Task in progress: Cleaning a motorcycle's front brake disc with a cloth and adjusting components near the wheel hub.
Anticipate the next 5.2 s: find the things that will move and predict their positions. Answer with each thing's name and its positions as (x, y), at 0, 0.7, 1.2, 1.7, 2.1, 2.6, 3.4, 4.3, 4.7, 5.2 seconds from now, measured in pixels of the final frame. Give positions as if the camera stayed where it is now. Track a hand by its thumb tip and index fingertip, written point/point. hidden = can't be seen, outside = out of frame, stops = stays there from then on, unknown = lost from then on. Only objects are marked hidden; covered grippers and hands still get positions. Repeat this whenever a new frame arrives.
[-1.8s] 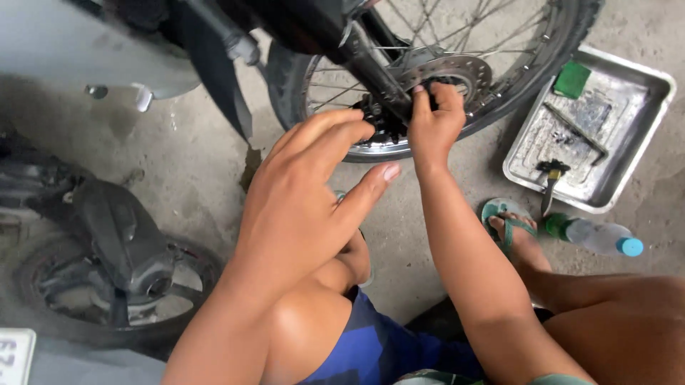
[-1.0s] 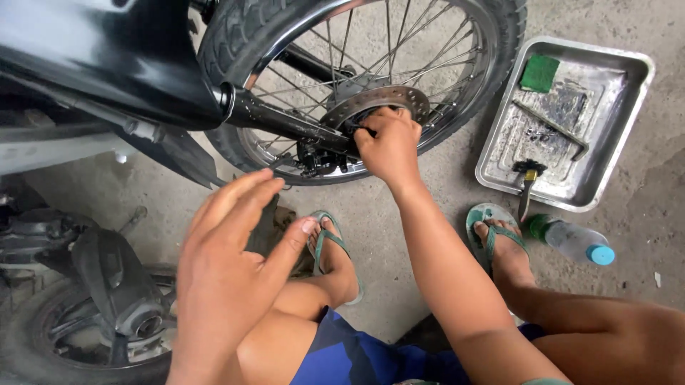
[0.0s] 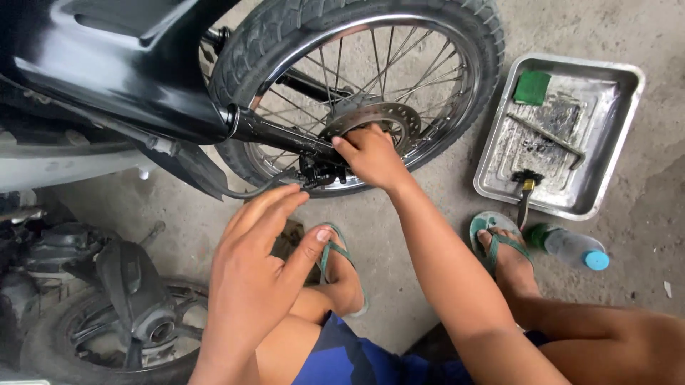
black cloth: hidden (373, 138) (388, 137) (394, 135) (399, 134) (376, 138) (394, 136) (393, 158) (401, 155) (396, 160)
left hand: (325, 231)/(310, 199) (305, 248)/(288, 211) (293, 251)/(277, 217) (312, 255)/(295, 218) (315, 264)/(300, 224) (320, 267)/(305, 227) (313, 184)/(297, 154) (296, 165)/(284, 150) (275, 170)/(271, 166) (255, 168)/(250, 164)
right hand: (335, 138)/(356, 160) (361, 134)/(369, 132) (387, 137)/(390, 138) (393, 136)/(399, 135) (411, 123)/(415, 119) (382, 135)/(382, 129) (388, 142)/(392, 128) (387, 176)/(383, 171) (394, 156)/(400, 150) (392, 161)/(397, 158)

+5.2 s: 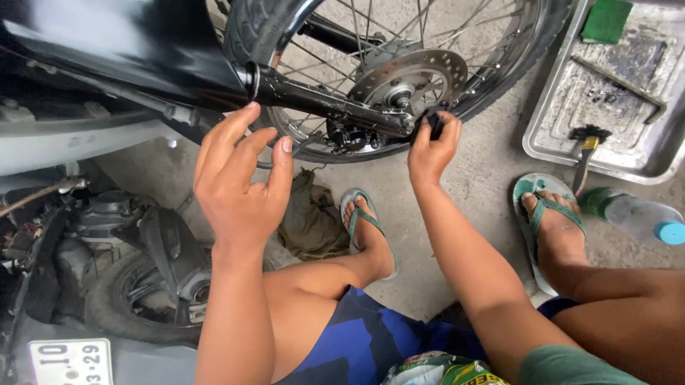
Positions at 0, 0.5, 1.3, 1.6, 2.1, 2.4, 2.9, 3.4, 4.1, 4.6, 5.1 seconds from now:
black cloth: (433, 120) (382, 142) (382, 162) (481, 83) (451, 131) (440, 150) (427, 178) (422, 178) (414, 179) (339, 159) (343, 183)
spoked front wheel with fork and black fender: (394, 58) (394, 58) (394, 58) (394, 58) (400, 84) (400, 94) (355, 121) (352, 110) (335, 125) stops
left hand: (280, 138)/(274, 133) (301, 136)/(291, 127) (283, 150)/(274, 144) (276, 155)/(267, 149) (255, 160)/(247, 156) (267, 178)/(258, 175) (279, 223)/(259, 212) (304, 248)/(281, 230) (295, 259)/(274, 242) (311, 173)/(319, 168) (271, 149)/(282, 146)
right hand: (429, 121)/(434, 117) (380, 139)/(384, 145) (397, 149)/(394, 151) (495, 81)/(482, 86) (449, 158)/(450, 148) (436, 165)/(437, 130) (419, 181)/(432, 184) (324, 161)/(343, 128) (427, 155)/(409, 131) (398, 194)/(375, 137) (370, 213)/(368, 158)

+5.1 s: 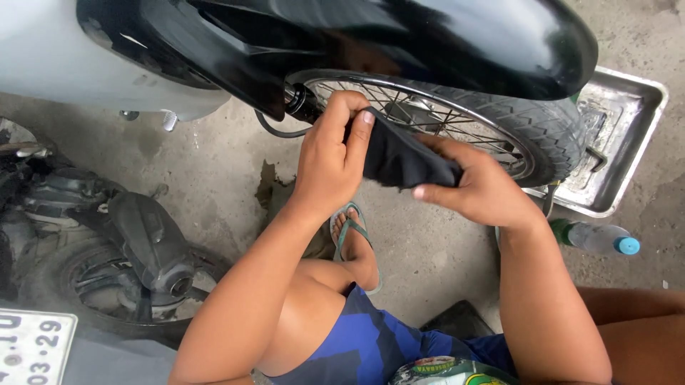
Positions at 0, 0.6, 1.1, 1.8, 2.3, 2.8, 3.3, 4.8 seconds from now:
black cloth: (405, 158) (392, 159) (434, 178) (422, 147) (438, 186) (435, 190) hidden (413, 201)
spoked front wheel with fork and black fender: (415, 103) (415, 103) (415, 103) (422, 102) (424, 111) (438, 98) stops
left hand: (361, 110)/(369, 110) (338, 114)/(352, 111) (392, 194)/(396, 177) (371, 117)/(368, 131) (346, 99)/(353, 121) (307, 111)/(312, 128) (274, 127)/(278, 141) (387, 215)/(385, 204)
right hand: (413, 194)/(416, 146) (413, 197)/(424, 175) (488, 194)/(482, 191) (444, 164)/(443, 171) (420, 173)/(423, 174) (421, 173)/(423, 175) (423, 177)/(425, 179) (445, 189)/(443, 197)

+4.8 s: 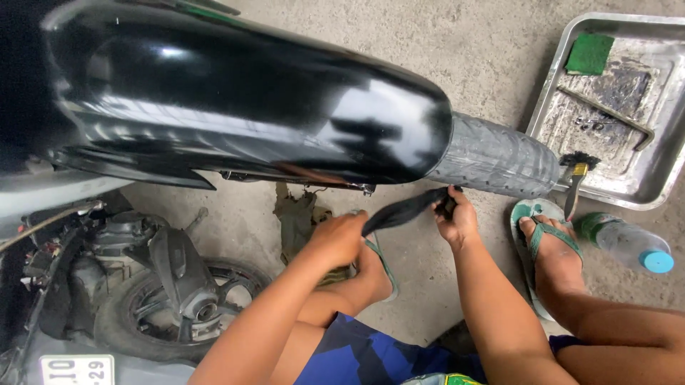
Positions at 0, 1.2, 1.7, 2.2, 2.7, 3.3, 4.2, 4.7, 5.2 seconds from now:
black cloth: (405, 211) (429, 179) (418, 160) (408, 164) (435, 248) (438, 179) (424, 173) (397, 168) (368, 163)
left hand: (363, 238)/(364, 225) (284, 173)/(282, 178) (263, 151)/(266, 159) (276, 213)/(286, 228) (336, 215)/(344, 217) (307, 166)/(313, 169) (312, 153)/(320, 162) (262, 139)/(271, 150) (265, 225)/(261, 227)
right hand: (450, 186)/(448, 195) (429, 162)/(430, 151) (432, 160)/(432, 180) (421, 156)/(424, 182) (357, 343)/(359, 350) (445, 169)/(452, 172) (416, 163)/(420, 160) (341, 164)/(352, 167) (380, 159)/(380, 153)

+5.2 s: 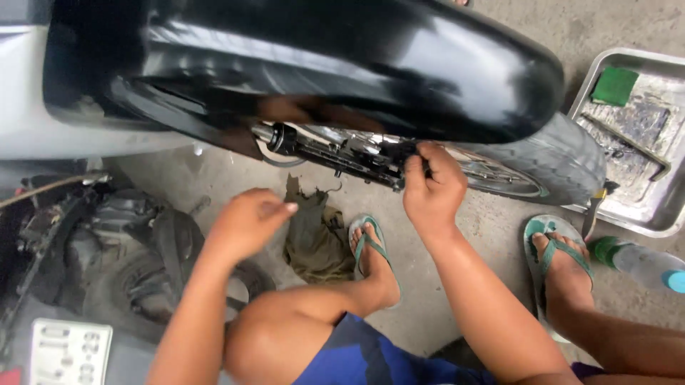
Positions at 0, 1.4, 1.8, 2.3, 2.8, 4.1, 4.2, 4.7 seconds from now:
black cloth: (405, 156) (388, 149) (351, 157) (455, 170) hidden (472, 217) (472, 222) (482, 246)
spoked front wheel with fork and black fender: (412, 120) (401, 125) (413, 117) (424, 108) (390, 168) (387, 149) stops
left hand: (292, 206)/(285, 210) (360, 163)/(359, 173) (346, 150)/(361, 158) (418, 171)/(427, 151) (394, 196)/(403, 186) (496, 236)/(491, 240) (509, 253)/(498, 259) (481, 222)/(465, 236)
right hand: (417, 155)/(417, 148) (461, 210)/(454, 207) (471, 197)/(482, 198) (480, 197)/(477, 200) (465, 297)/(445, 288) (478, 238)/(477, 212) (481, 239)/(479, 215) (505, 280)/(501, 253)

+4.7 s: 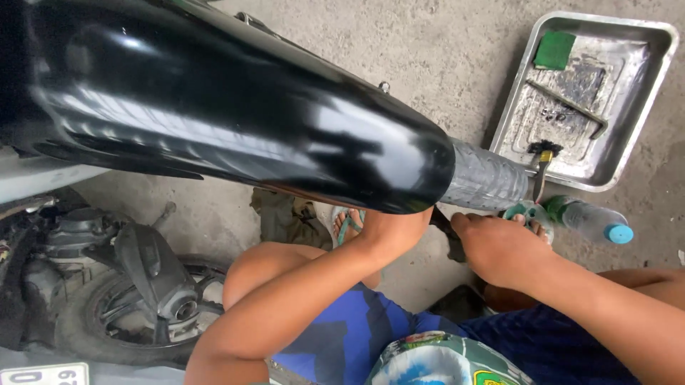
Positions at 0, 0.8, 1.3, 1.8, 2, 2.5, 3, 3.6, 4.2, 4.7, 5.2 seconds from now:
black cloth: (445, 228) (433, 200) (427, 187) (436, 192) (439, 194) (448, 198) (447, 197) (423, 188) (432, 194) (440, 199) (415, 188)
spoked front wheel with fork and black fender: (342, 150) (349, 140) (347, 130) (339, 141) (340, 136) (344, 138) (351, 135) (351, 135) (351, 135) (351, 135) (350, 121)
left hand: (439, 210)/(427, 224) (453, 199)/(450, 214) (455, 202)/(447, 189) (473, 223)/(468, 224) (443, 194)/(440, 208) (471, 224)/(465, 214) (477, 228)/(472, 215) (451, 209)/(444, 206) (424, 201)/(420, 210) (273, 170)/(288, 183) (369, 226)/(361, 237)
right hand: (470, 253)/(464, 229) (469, 230)/(465, 222) (439, 204)/(437, 192) (414, 185)/(411, 172) (439, 210)/(435, 196) (411, 195)/(411, 197) (407, 190)/(402, 196) (438, 197)/(438, 202) (425, 189)/(425, 193) (468, 220)/(464, 209) (449, 229)/(429, 206)

